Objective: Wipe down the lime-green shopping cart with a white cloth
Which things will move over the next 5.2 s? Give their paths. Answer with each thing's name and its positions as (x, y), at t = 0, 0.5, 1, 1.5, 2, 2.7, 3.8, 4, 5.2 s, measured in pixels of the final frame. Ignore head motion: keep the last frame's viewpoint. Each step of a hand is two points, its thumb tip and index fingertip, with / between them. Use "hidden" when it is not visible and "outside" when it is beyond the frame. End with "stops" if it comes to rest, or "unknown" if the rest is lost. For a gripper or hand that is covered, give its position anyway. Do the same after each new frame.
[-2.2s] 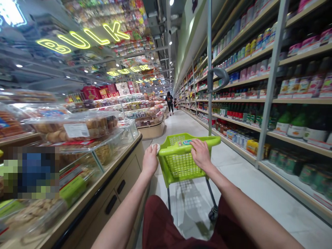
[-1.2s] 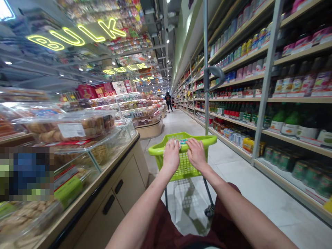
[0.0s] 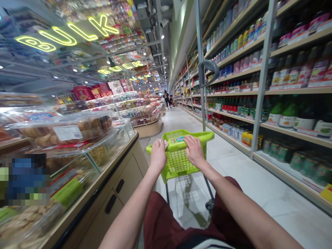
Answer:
white patterned cloth: (164, 143) (161, 143) (172, 142) (174, 139) (180, 138) (175, 138) (182, 136) (198, 134) (195, 134)
left hand: (162, 148)/(165, 141) (160, 149)/(163, 142) (168, 149)/(171, 140) (170, 147)/(173, 134) (170, 144)/(167, 136) (168, 147)/(166, 145) (167, 148)/(165, 145) stops
right hand: (188, 148)/(182, 139) (190, 148)/(184, 139) (190, 148)/(184, 139) (183, 144)/(181, 135) (185, 136)/(180, 129) (180, 140)/(174, 136) (186, 142)/(181, 135) (198, 138)/(194, 131) (197, 139)/(193, 131)

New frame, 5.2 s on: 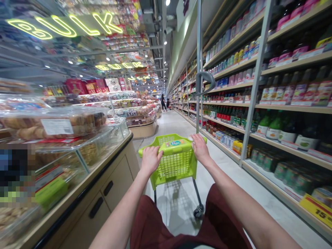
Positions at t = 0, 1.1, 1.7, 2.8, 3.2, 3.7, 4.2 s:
lime-green shopping cart: (173, 161) (171, 160) (171, 161) (168, 160) (162, 162) (161, 160) (166, 161)
white patterned cloth: (191, 138) (176, 141) (174, 141) (181, 138) (159, 142) (170, 139) (179, 136)
right hand: (193, 143)/(189, 136) (180, 149)/(172, 142) (178, 149)/(171, 141) (186, 140)/(181, 137) (164, 147)/(157, 141) (173, 144)/(168, 138) (180, 140)/(177, 134)

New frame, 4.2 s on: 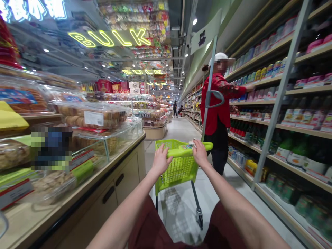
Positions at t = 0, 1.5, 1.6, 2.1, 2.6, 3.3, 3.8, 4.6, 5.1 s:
lime-green shopping cart: (177, 164) (177, 169) (175, 168) (177, 166) (175, 167) (174, 167) (173, 170) (175, 167) (176, 168)
white patterned cloth: (192, 143) (195, 153) (197, 150) (194, 155) (207, 150) (199, 157) (202, 154) (193, 158) (187, 161)
left hand: (171, 157)/(169, 149) (194, 167)/(188, 160) (193, 166)/(188, 158) (195, 163)/(191, 158) (197, 165)/(194, 157) (191, 163)/(186, 158) (184, 170)/(180, 159) (175, 175)/(173, 162) (175, 176)/(174, 162)
right hand: (193, 147)/(190, 141) (200, 157)/(195, 152) (202, 154)/(197, 150) (198, 156)/(193, 152) (211, 151)/(206, 149) (204, 158)/(199, 154) (205, 157)/(200, 151) (199, 159)/(194, 155) (191, 161)/(187, 158)

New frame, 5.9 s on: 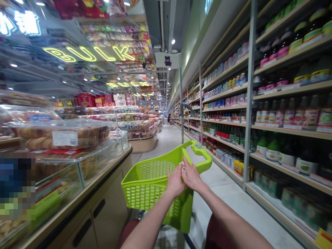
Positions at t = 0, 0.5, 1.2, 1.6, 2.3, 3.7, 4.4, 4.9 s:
white patterned cloth: (183, 167) (174, 172) (170, 173) (172, 171) (164, 174) (154, 175) (154, 176) (157, 175)
left hand: (184, 180)/(183, 164) (172, 178)/(175, 169) (169, 177)/(172, 170) (169, 178)/(174, 171) (162, 182)/(167, 173) (153, 184)/(157, 175) (153, 181)/(158, 175) (154, 183)/(159, 176)
right hand: (185, 172)/(183, 157) (192, 171)/(189, 160) (192, 173)/(187, 163) (191, 174)/(186, 164) (189, 175)/(185, 167) (188, 175)/(184, 167) (190, 174)/(185, 167) (172, 182)/(168, 174)

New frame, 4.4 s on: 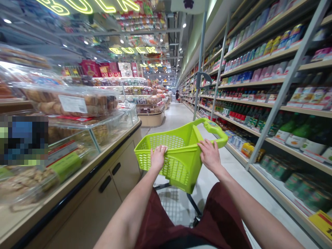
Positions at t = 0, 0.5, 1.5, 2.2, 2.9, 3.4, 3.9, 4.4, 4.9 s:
lime-green shopping cart: (174, 152) (175, 152) (181, 149) (180, 150) (181, 151) (181, 151) (187, 148) stops
white patterned cloth: (164, 149) (167, 149) (149, 153) (162, 150) (175, 150) (178, 150) (185, 149) (192, 153) (200, 161)
left hand: (163, 154)/(167, 148) (164, 155)/(169, 149) (149, 160)/(153, 153) (160, 158)/(165, 151) (172, 156)/(176, 150) (174, 156)/(178, 150) (186, 159)/(186, 146) (195, 155)/(193, 150) (202, 160)/(200, 154)
right hand: (202, 151)/(197, 144) (182, 156)/(178, 149) (180, 162)/(179, 150) (177, 160)/(175, 151) (184, 155)/(181, 149) (184, 156)/(181, 148) (186, 153)/(187, 145) (196, 158)/(196, 147) (210, 162)/(206, 153)

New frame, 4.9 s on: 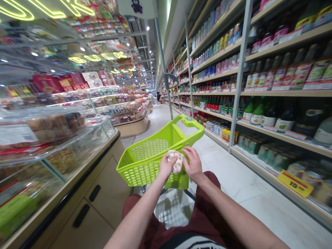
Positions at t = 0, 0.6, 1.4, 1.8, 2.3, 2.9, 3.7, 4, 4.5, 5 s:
white patterned cloth: (175, 160) (188, 155) (183, 148) (183, 146) (177, 149) (184, 153) (179, 153) (177, 152) (193, 126) (183, 137)
left hand: (178, 158)/(176, 154) (188, 154)/(188, 149) (179, 151)/(176, 140) (185, 151)/(183, 149) (179, 154)/(177, 150) (180, 154)/(177, 154) (185, 153)/(182, 151) (185, 155)/(184, 154) (184, 153)/(183, 148) (177, 163)/(179, 152)
right hand: (184, 159)/(180, 150) (193, 157)/(185, 147) (187, 154)/(182, 144) (188, 147)/(185, 140) (186, 149)/(188, 139) (184, 154)/(186, 146) (185, 152)/(184, 145) (182, 164)/(178, 149) (195, 135)/(192, 126) (189, 143)/(182, 139)

